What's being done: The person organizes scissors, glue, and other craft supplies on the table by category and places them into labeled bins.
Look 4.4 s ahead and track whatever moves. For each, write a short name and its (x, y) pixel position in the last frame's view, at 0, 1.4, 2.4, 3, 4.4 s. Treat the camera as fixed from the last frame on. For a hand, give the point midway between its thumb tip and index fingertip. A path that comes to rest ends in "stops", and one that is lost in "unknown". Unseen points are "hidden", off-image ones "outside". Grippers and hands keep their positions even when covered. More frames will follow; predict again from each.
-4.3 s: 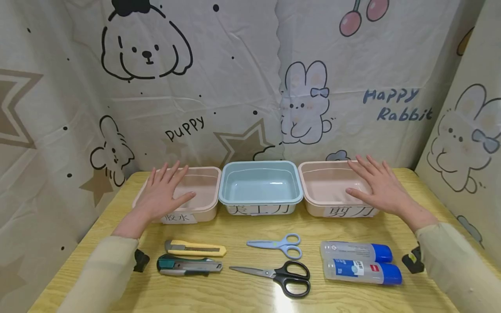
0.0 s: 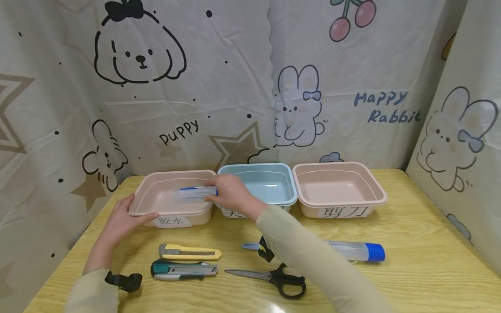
clear glue bottle with blue cap: (200, 193) (179, 209) stops
right hand: (206, 191) (187, 200) (256, 213) (305, 232) (341, 244)

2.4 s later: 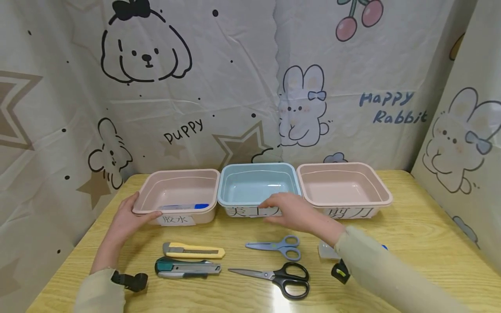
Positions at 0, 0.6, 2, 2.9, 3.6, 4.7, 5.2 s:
clear glue bottle with blue cap: (329, 251) (329, 251) (350, 246) (289, 213) (232, 197) (187, 198) (188, 201)
right hand: (260, 212) (309, 232) (346, 244) (291, 210) (239, 195) (192, 194) (193, 189)

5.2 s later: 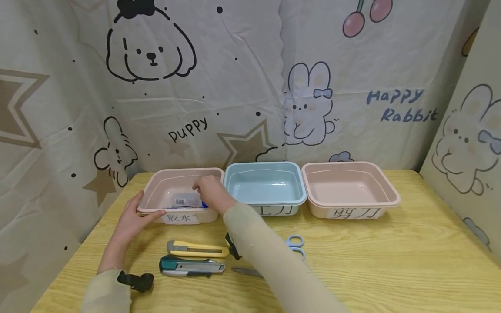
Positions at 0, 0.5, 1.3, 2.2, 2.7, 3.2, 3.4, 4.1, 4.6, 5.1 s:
clear glue bottle with blue cap: (193, 200) (196, 189) stops
yellow utility knife: (198, 250) (198, 250) (198, 250) (198, 250) (198, 250) (198, 250) (200, 250) (200, 247) (226, 229) (253, 208)
left hand: (155, 198) (155, 198) (155, 198) (163, 198) (188, 217) (199, 239) (201, 243) (200, 245) (223, 230) (247, 209)
right hand: (197, 188) (209, 183) (258, 183) (340, 187) (368, 186) (379, 189) stops

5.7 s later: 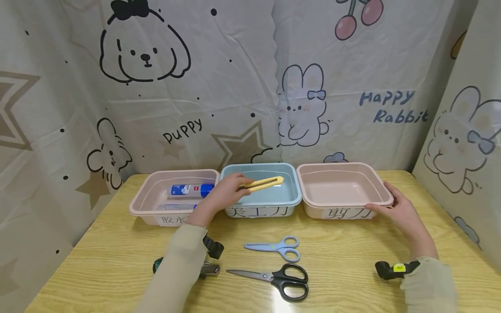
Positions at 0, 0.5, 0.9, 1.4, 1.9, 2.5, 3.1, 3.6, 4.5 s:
yellow utility knife: (259, 184) (261, 189) (259, 197) stops
green and silver utility knife: (206, 270) (206, 270) (206, 270) (206, 270) (206, 270) (206, 270) (187, 270) (188, 269) (238, 222)
left hand: (253, 186) (257, 189) (254, 192) (249, 189) (223, 196) (202, 231) (186, 270) (188, 269) (230, 222)

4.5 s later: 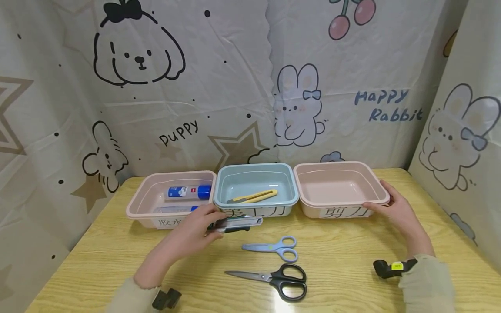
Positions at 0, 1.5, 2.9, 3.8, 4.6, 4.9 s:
green and silver utility knife: (233, 223) (254, 191) stops
small light blue scissors: (274, 249) (274, 249) (274, 249) (275, 246) (297, 242) (312, 233)
left hand: (228, 223) (252, 191) (262, 216) (261, 246) (282, 237) (296, 229)

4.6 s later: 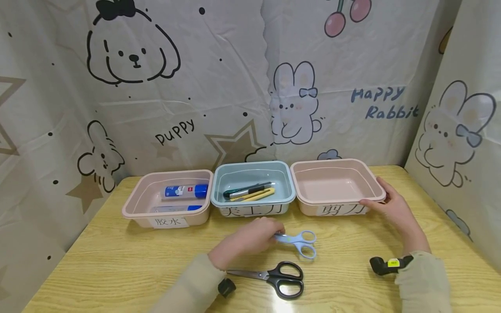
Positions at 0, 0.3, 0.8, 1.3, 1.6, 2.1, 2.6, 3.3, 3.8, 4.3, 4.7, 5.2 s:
small light blue scissors: (294, 240) (308, 231) (326, 202) (327, 188) (328, 184) (327, 186) (332, 196) stops
black-handled scissors: (268, 276) (268, 276) (268, 276) (268, 276) (268, 276) (268, 276) (268, 276) (268, 276) (268, 276) (269, 277) (272, 272) (282, 254)
left hand: (279, 235) (293, 227) (308, 201) (313, 188) (315, 184) (315, 185) (316, 183) (290, 213) (260, 253) (248, 270) (252, 262) (265, 246)

